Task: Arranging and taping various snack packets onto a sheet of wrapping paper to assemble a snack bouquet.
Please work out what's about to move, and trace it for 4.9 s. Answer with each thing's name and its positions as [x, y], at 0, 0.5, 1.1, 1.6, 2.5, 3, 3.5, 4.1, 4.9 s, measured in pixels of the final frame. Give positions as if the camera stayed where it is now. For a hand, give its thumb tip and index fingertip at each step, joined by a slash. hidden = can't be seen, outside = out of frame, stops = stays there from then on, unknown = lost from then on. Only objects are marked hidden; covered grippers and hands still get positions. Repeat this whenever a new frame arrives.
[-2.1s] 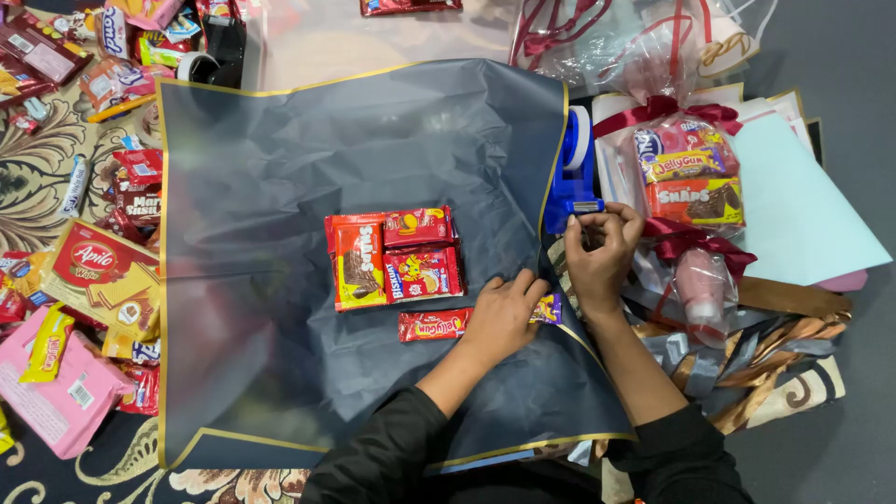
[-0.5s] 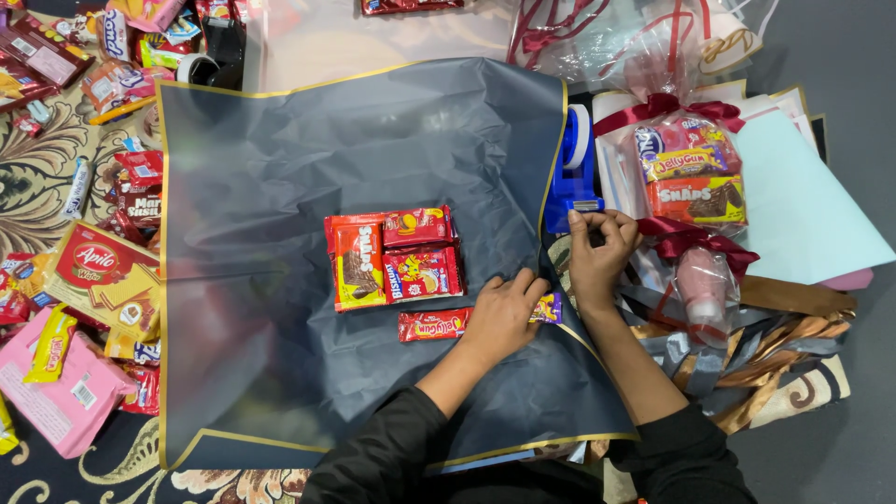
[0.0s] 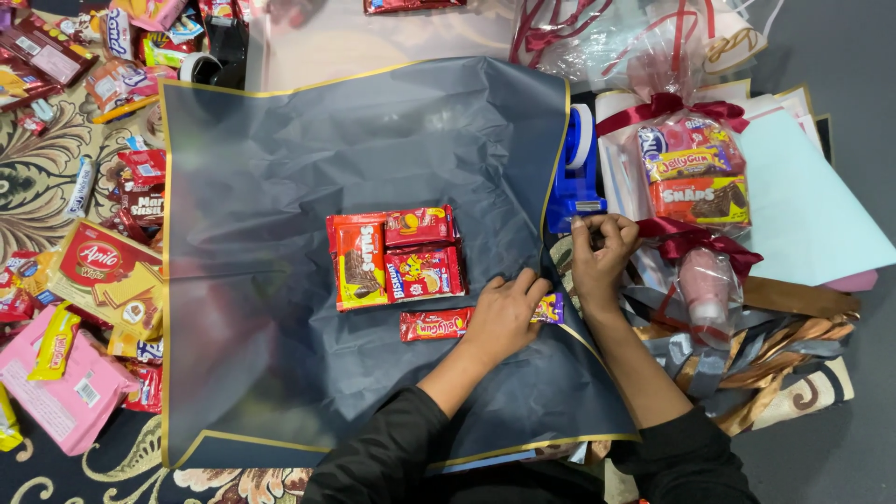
small piece of tape: hidden [577, 227] [576, 229] [556, 248] [577, 233] [553, 256] [548, 262] [579, 239] hidden
left hand: [539, 322]/[544, 293] [539, 321]/[542, 293] [539, 321]/[542, 294] [538, 319]/[542, 292] [536, 318]/[542, 290] [536, 318]/[548, 269] [538, 316]/[549, 266] [536, 320]/[553, 272] [539, 319]/[563, 271]
right hand: [575, 220]/[584, 231] [577, 233]/[582, 240] [577, 238]/[582, 248] [560, 250]/[563, 237] [575, 234]/[592, 222] [552, 256]/[554, 250] [557, 262]/[546, 254] [580, 242]/[579, 229] [696, 144]/[693, 151]

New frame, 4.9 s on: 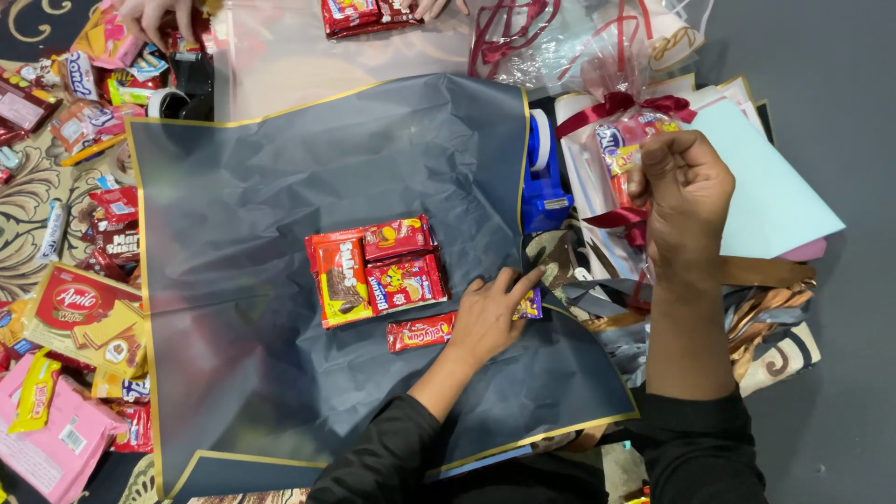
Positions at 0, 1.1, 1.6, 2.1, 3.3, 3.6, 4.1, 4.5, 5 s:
left hand: [524, 317]/[542, 268] [526, 317]/[531, 285] stops
right hand: [647, 138]/[646, 144] [581, 240]/[578, 238] [587, 245]/[585, 231] [579, 246]/[578, 232] [575, 249]/[578, 220] [573, 246]/[578, 238] [576, 246]/[577, 226] [579, 245]/[579, 231] [583, 241]/[573, 220]

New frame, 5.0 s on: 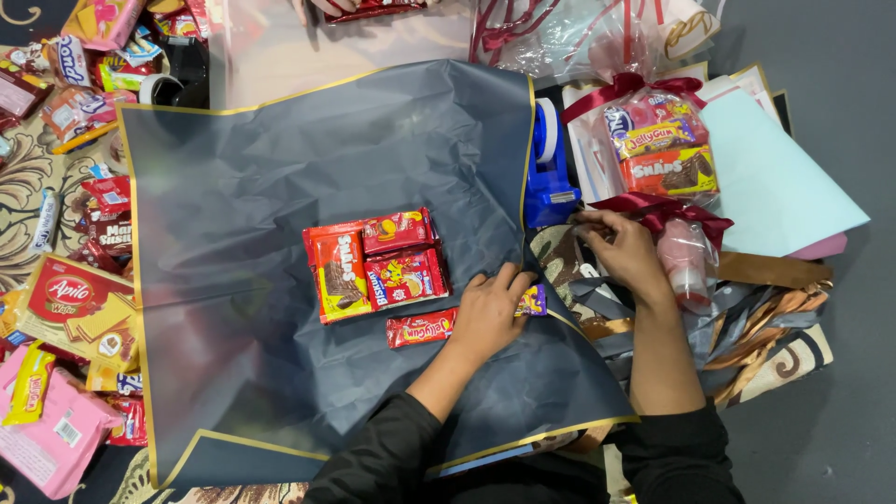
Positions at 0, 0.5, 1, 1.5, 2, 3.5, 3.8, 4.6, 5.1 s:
small piece of tape: [577, 218] [582, 224] [583, 216] [572, 234] [575, 231] [543, 255] [552, 243] [549, 248] [545, 254]
left hand: [525, 314]/[532, 280] [526, 312]/[532, 279] [525, 312]/[531, 280] [526, 311]/[532, 280] [526, 311]/[532, 281] [523, 314]/[536, 261] [525, 311]/[536, 266] [526, 312]/[535, 273] [527, 311]/[534, 273]
right hand: [588, 234]/[579, 212] [577, 238]/[576, 229] [584, 221]/[594, 214] [574, 241]/[570, 235] [568, 240]/[570, 237] [544, 257]/[547, 234] [554, 247]/[552, 233] [547, 250]/[548, 240] [549, 255]/[546, 247]

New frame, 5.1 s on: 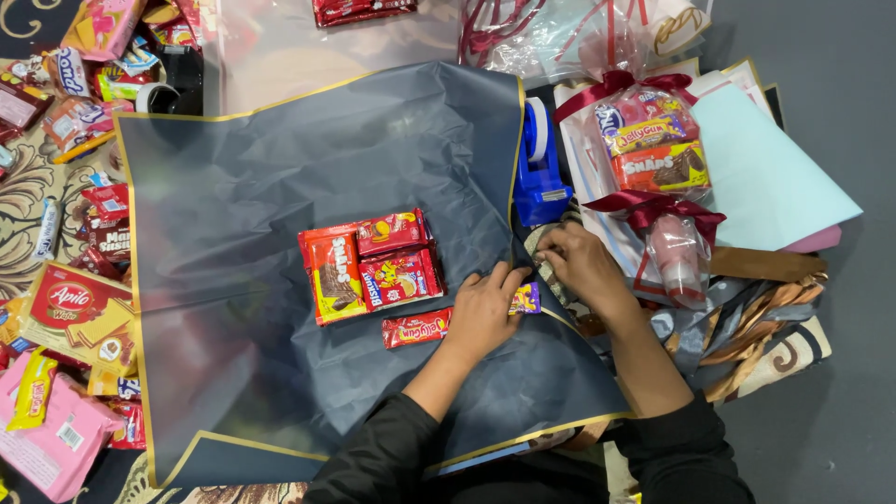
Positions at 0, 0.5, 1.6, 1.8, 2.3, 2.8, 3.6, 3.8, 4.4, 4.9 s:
small piece of tape: [539, 253] [551, 238] [543, 236] [543, 242] [547, 233] [557, 243] [583, 214] [591, 207] [593, 212] [567, 219]
right hand: [543, 255]/[540, 247] [552, 244]/[552, 239] [553, 241]/[541, 230] [541, 252]/[540, 233] [544, 233]/[539, 232] [576, 232]/[549, 219] [585, 223]/[578, 199] [592, 216]/[586, 193] [608, 200]/[594, 199] [568, 214]/[569, 207]

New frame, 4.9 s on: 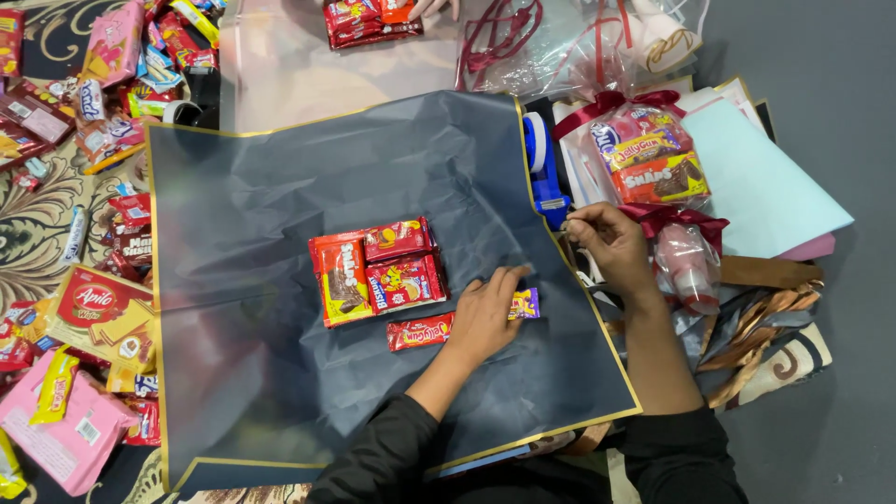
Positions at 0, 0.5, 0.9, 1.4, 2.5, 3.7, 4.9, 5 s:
red JellyGum packet: [423, 332] [423, 332] [423, 332] [426, 336] [413, 288] [397, 252] stops
purple and yellow JellyGum packet: [522, 305] [510, 326] [452, 287] [475, 325] [472, 342] stops
left hand: [521, 319]/[529, 268] [512, 335]/[504, 278] [400, 329]/[389, 292] [411, 367]/[410, 335] [420, 330]/[418, 320] [418, 336]/[411, 294] stops
right hand: [567, 222]/[568, 216] [512, 314]/[501, 278] [470, 263]/[468, 244] [482, 294]/[480, 288] [419, 284]/[419, 272] [384, 247]/[382, 238] [402, 251]/[401, 247] [400, 245]/[400, 241]

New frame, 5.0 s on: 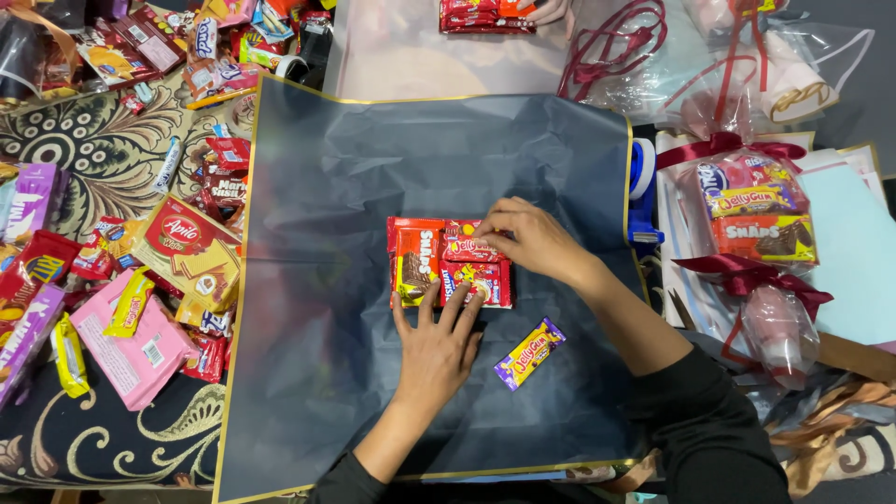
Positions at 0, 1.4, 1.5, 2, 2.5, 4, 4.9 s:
red JellyGum packet: [473, 246] [474, 235] [476, 224] [473, 231] [469, 232] stops
purple and yellow JellyGum packet: [529, 354] [529, 354] [529, 354] [529, 354] [529, 354] [515, 307] [466, 246]
right hand: [480, 241]/[480, 237] [486, 229]/[486, 224] [491, 217]/[491, 212] [479, 222]/[479, 215] [463, 245]/[454, 221] [527, 315]/[531, 296] [470, 241]/[463, 228]

